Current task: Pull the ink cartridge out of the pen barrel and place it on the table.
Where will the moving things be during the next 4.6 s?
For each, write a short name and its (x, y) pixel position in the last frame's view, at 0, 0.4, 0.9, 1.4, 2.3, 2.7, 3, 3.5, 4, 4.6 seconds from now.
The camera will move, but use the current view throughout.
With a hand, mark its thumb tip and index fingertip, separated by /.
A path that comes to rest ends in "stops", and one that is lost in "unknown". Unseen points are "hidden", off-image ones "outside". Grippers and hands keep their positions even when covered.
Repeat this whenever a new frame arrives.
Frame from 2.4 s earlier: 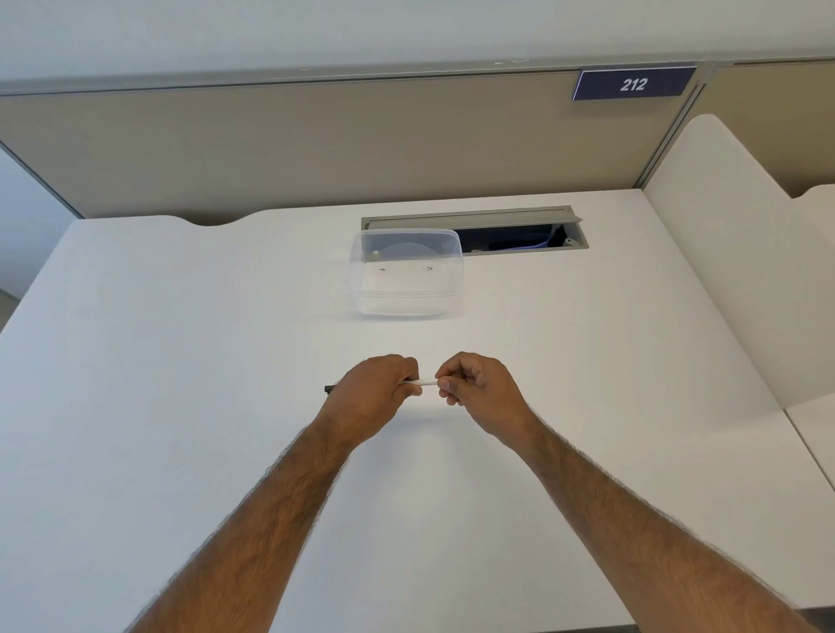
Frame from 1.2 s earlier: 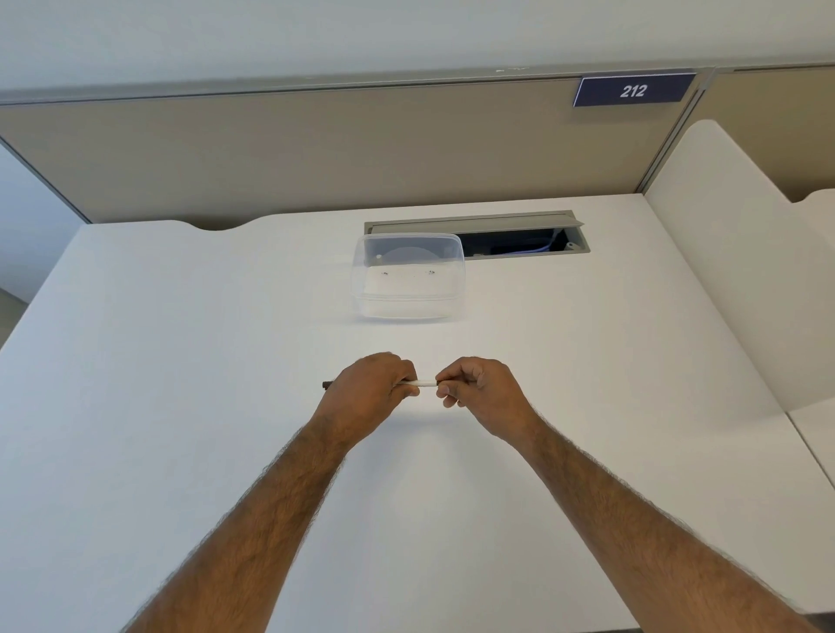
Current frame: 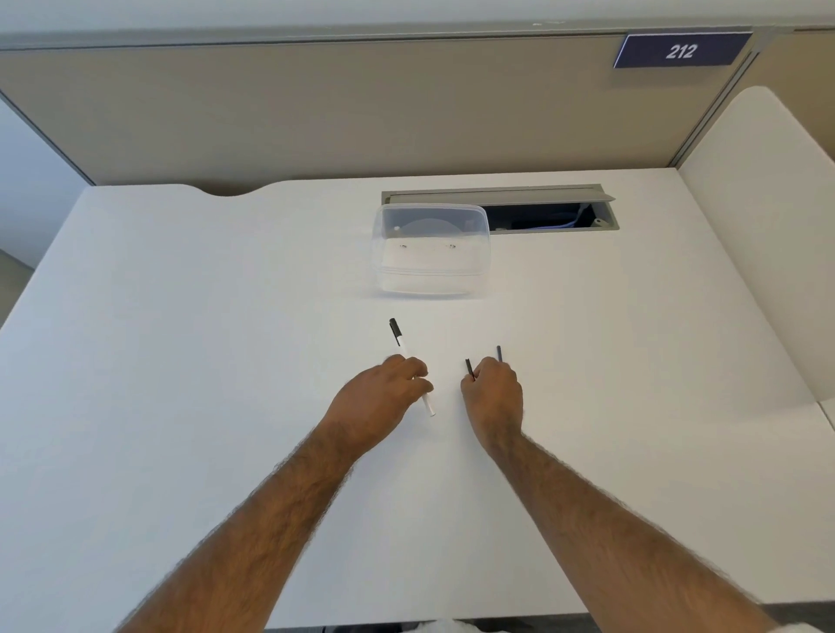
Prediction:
white pen with black top: (412, 368) (415, 373) (428, 375) (443, 355) (423, 341) (425, 341) (420, 342) (412, 338) (404, 319) (371, 302)
left hand: (406, 396)/(422, 390) (406, 401)/(423, 395) (429, 401)/(447, 388) (416, 375)/(437, 359) (402, 334)/(421, 325) (415, 340)/(425, 331) (417, 347)/(420, 344) (414, 333)/(411, 333) (400, 311)/(394, 309) (369, 296)/(363, 297)
right hand: (477, 375)/(479, 381) (475, 376)/(479, 381) (437, 357)/(437, 373) (439, 351)/(442, 358) (426, 341)/(423, 341) (428, 338)/(428, 344) (422, 344)/(426, 352) (417, 340)/(414, 349) (423, 357)/(421, 359) (430, 367)/(427, 371)

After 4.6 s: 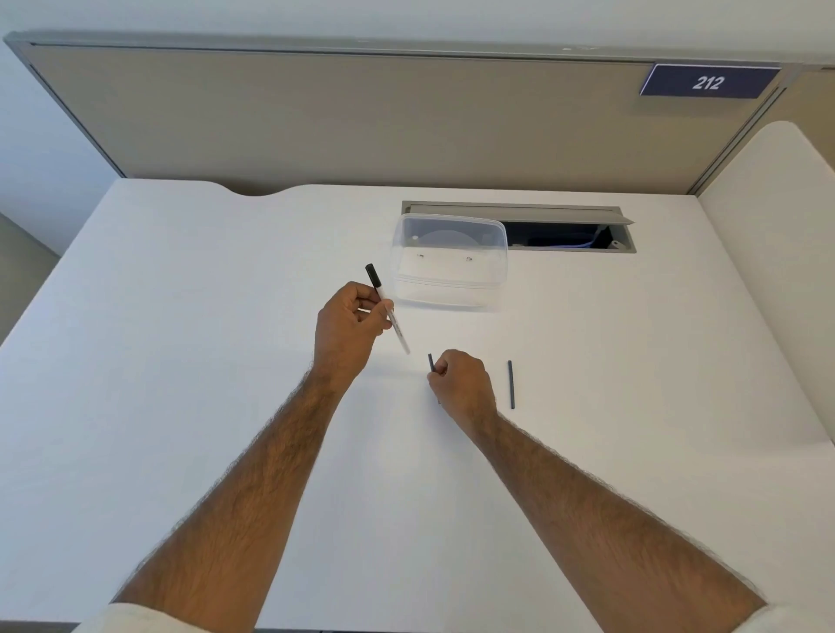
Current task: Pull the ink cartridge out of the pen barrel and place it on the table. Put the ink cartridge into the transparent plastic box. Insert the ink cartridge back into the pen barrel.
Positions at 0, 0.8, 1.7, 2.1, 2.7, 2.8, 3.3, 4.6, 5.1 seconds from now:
white pen with black top: (389, 309) (398, 382) (408, 381) stops
blue ink cartridge: (432, 368) (450, 378) (449, 380) (449, 380) (449, 380) (449, 380) (448, 377) (447, 258) (450, 259)
left hand: (387, 303)/(382, 304) (397, 371)/(391, 373) (396, 378)/(405, 387) (396, 373)/(403, 384) (379, 375)/(363, 343) stops
right hand: (441, 378)/(438, 381) (449, 371)/(453, 376) (414, 383)/(414, 388) (419, 383)/(418, 385) (464, 375)/(464, 383) (460, 378)/(464, 386) (457, 384)/(452, 382) (457, 236)/(456, 240) (428, 348)/(434, 355)

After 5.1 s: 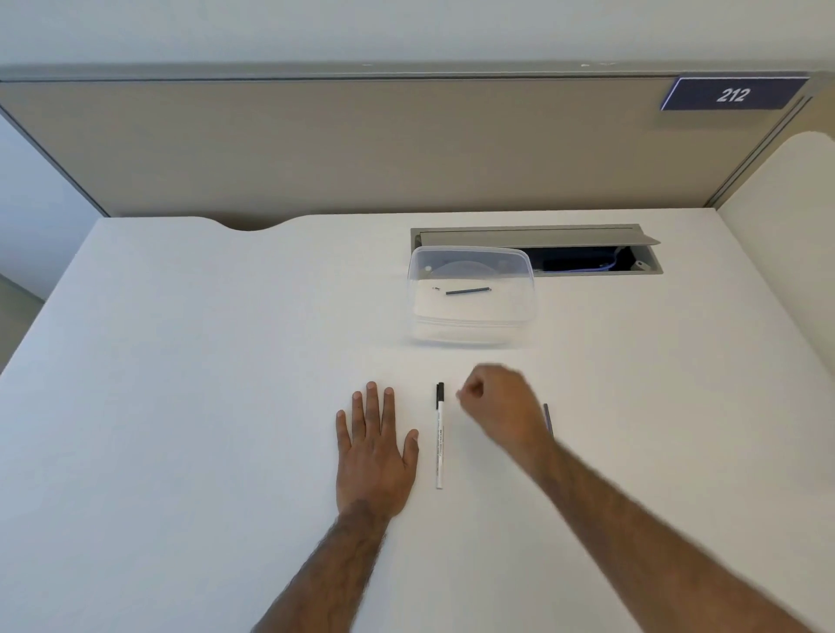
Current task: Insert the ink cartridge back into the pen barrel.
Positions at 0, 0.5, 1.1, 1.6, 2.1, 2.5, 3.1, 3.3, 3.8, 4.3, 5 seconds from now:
white pen with black top: (440, 435) (440, 434) (433, 443) (450, 434) (444, 428) (450, 426) (442, 397) (439, 393) (435, 396) (441, 395) (442, 395)
blue ink cartridge: (549, 429) (549, 429) (549, 429) (549, 427) (550, 424) (554, 422) (551, 398) (536, 404) (533, 400) (529, 400) (518, 398)
left hand: (406, 431)/(382, 391) (397, 435)/(384, 400) (418, 437)/(433, 453) (447, 431)/(456, 433) (442, 426)/(452, 430) (445, 424)/(455, 428) (443, 395)/(450, 396) (437, 394)/(444, 393) (433, 398)/(440, 396) (439, 396)/(446, 395) (441, 398)/(447, 400)
right hand: (460, 400)/(467, 408) (434, 435)/(455, 439) (436, 456)/(453, 467) (542, 414)/(541, 414) (569, 425)/(568, 412) (569, 422)/(567, 413) (561, 396)/(560, 399) (545, 402)/(547, 404) (544, 398)/(541, 401) (532, 406)/(526, 402) (509, 413)/(506, 397)

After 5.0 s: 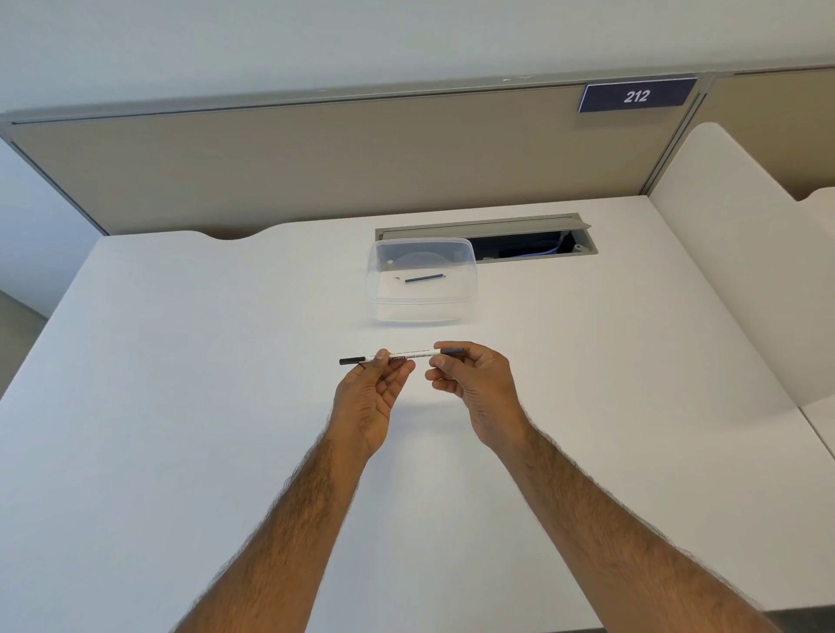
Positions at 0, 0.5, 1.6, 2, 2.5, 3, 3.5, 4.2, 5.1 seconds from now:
white pen with black top: (389, 356) (389, 359) (398, 369) (398, 372) (392, 371) (395, 362) (397, 360) (397, 358) (405, 362)
short black pen end cap: (467, 394) (467, 394) (467, 394) (466, 392) (468, 384) (466, 346) (465, 346) (461, 347) (459, 351)
left hand: (386, 357)/(392, 359) (386, 359)/(392, 362) (419, 361)/(422, 360) (416, 366)/(421, 362) (413, 365)/(418, 361) (416, 356)/(422, 351) (417, 354)/(423, 351) stops
right hand: (437, 361)/(435, 350) (442, 357)/(447, 342) (454, 355)/(452, 343) (478, 401)/(481, 402) (490, 397)/(482, 397) (480, 354)/(475, 348) (480, 353)/(472, 347) (473, 355)/(467, 343) (462, 357)/(458, 350)

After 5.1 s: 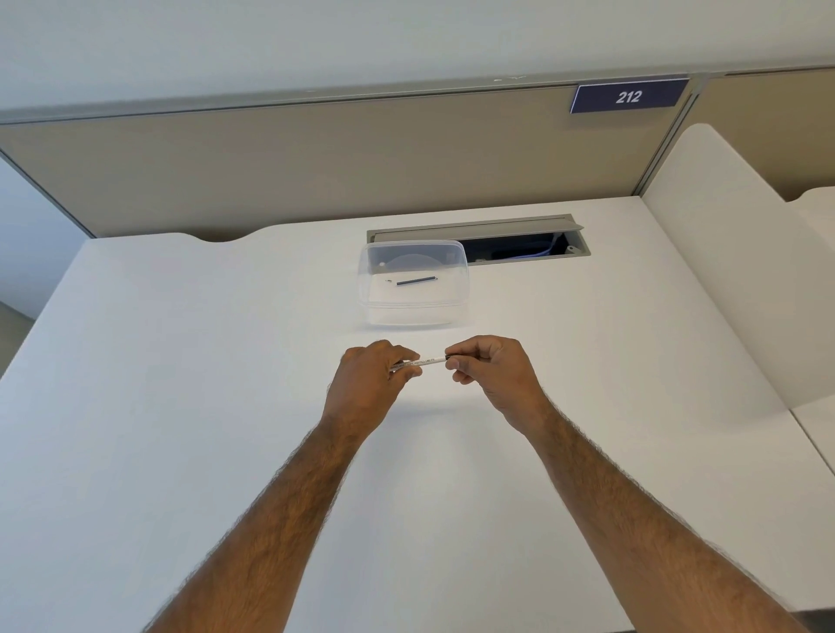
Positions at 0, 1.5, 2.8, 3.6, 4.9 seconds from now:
left hand: (414, 362)/(416, 358) (418, 360)/(416, 362) (423, 357)/(418, 365) (420, 352)/(417, 361) (431, 356)/(421, 361)
right hand: (453, 364)/(448, 356) (462, 352)/(454, 351) stops

